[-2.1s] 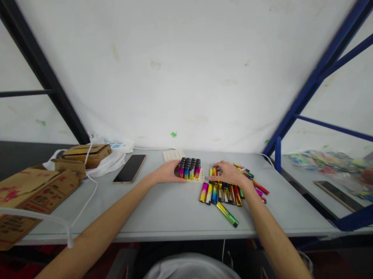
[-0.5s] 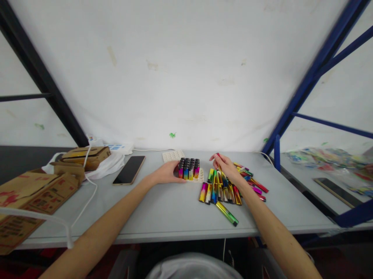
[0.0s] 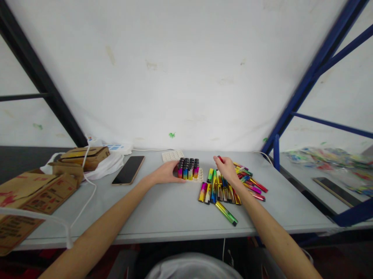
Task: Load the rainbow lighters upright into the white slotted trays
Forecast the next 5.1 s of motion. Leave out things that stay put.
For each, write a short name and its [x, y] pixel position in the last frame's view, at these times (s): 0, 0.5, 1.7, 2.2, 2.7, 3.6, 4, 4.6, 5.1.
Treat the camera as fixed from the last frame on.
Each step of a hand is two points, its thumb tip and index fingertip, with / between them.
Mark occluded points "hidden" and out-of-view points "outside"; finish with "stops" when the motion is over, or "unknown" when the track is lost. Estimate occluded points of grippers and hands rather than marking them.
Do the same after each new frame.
red and gold lighter: [221, 160] [215, 163] [204, 171] [198, 172] [197, 172] stops
magenta and gold lighter: [202, 192] [202, 192] [202, 192] [202, 192] [202, 192] [200, 194] [205, 179] [208, 158] [208, 163]
right hand: [214, 156]/[220, 166] [207, 160]/[216, 168] [199, 166]/[207, 176] [195, 174]/[203, 178] [195, 175]/[201, 177] [194, 205]/[197, 185] [203, 186]/[199, 175] [205, 160]/[205, 152] [205, 158]/[207, 166]

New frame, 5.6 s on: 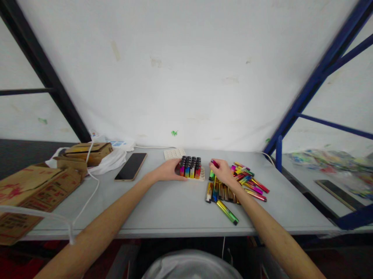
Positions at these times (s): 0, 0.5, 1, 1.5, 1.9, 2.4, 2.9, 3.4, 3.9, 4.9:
magenta and gold lighter: [215, 164] [216, 163] [210, 161] [206, 162] [204, 164] stops
green and gold lighter: [212, 176] [212, 176] [212, 176] [212, 176] [212, 176] [212, 176] [213, 169] [212, 163] [216, 161] [217, 164]
right hand: [210, 164]/[215, 169] [210, 162]/[215, 168] [206, 160]/[207, 165] [204, 162]/[207, 168] [203, 167]/[203, 167] [208, 165]/[208, 161] [208, 171]/[208, 164] [211, 163]/[210, 158] [211, 160]/[211, 157] [213, 155]/[212, 163]

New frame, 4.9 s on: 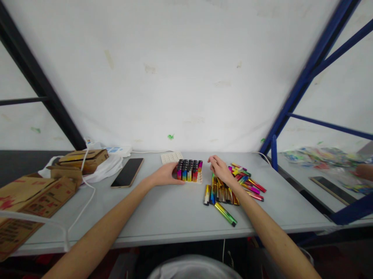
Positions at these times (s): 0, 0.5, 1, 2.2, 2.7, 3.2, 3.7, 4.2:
green and gold lighter: [213, 166] [214, 166] [215, 165] [211, 166] [205, 169] [202, 170] stops

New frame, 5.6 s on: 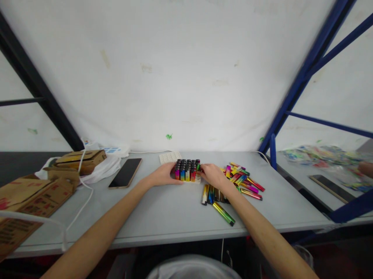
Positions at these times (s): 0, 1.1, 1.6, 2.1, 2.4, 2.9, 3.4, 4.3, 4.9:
silver and gold lighter: [205, 195] [205, 195] [205, 195] [205, 193] [202, 191] [200, 187] [203, 166] [207, 168] [207, 167]
right hand: [198, 172]/[200, 173] [199, 173]/[200, 173] [201, 190]/[205, 181] [202, 203]/[203, 186] [199, 197]/[202, 186] [199, 192]/[202, 187] [201, 172]/[199, 167] [203, 167]/[210, 173] [203, 167]/[209, 173]

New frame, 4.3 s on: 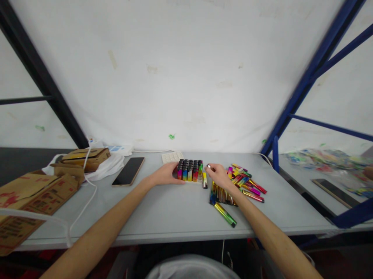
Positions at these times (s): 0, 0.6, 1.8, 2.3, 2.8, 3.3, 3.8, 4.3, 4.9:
silver and gold lighter: [210, 168] [210, 168] [203, 171] stops
silver and gold lighter: [205, 180] [205, 180] [205, 180] [205, 180] [205, 180] [206, 181] [209, 170] [211, 163] [211, 163]
right hand: [205, 168]/[212, 174] [205, 167]/[212, 174] [200, 172]/[204, 176] [199, 173]/[202, 172] [200, 178]/[203, 172] [203, 185]/[205, 176] [206, 170]/[206, 164] [211, 162]/[216, 162] [208, 159]/[206, 165]

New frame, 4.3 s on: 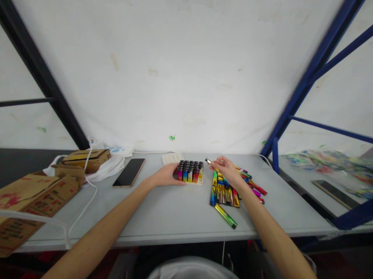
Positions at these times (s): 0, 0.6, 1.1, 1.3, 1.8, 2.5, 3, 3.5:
silver and gold lighter: [212, 164] [211, 164] [212, 166] [212, 167] [211, 168] [206, 168] [202, 175] [201, 176]
right hand: [211, 163]/[216, 163] [208, 160]/[206, 166] [207, 164]/[215, 174] [208, 166]/[215, 174] [206, 166]/[214, 174] [203, 167]/[207, 173] [201, 175]/[205, 180] [200, 175]/[203, 179]

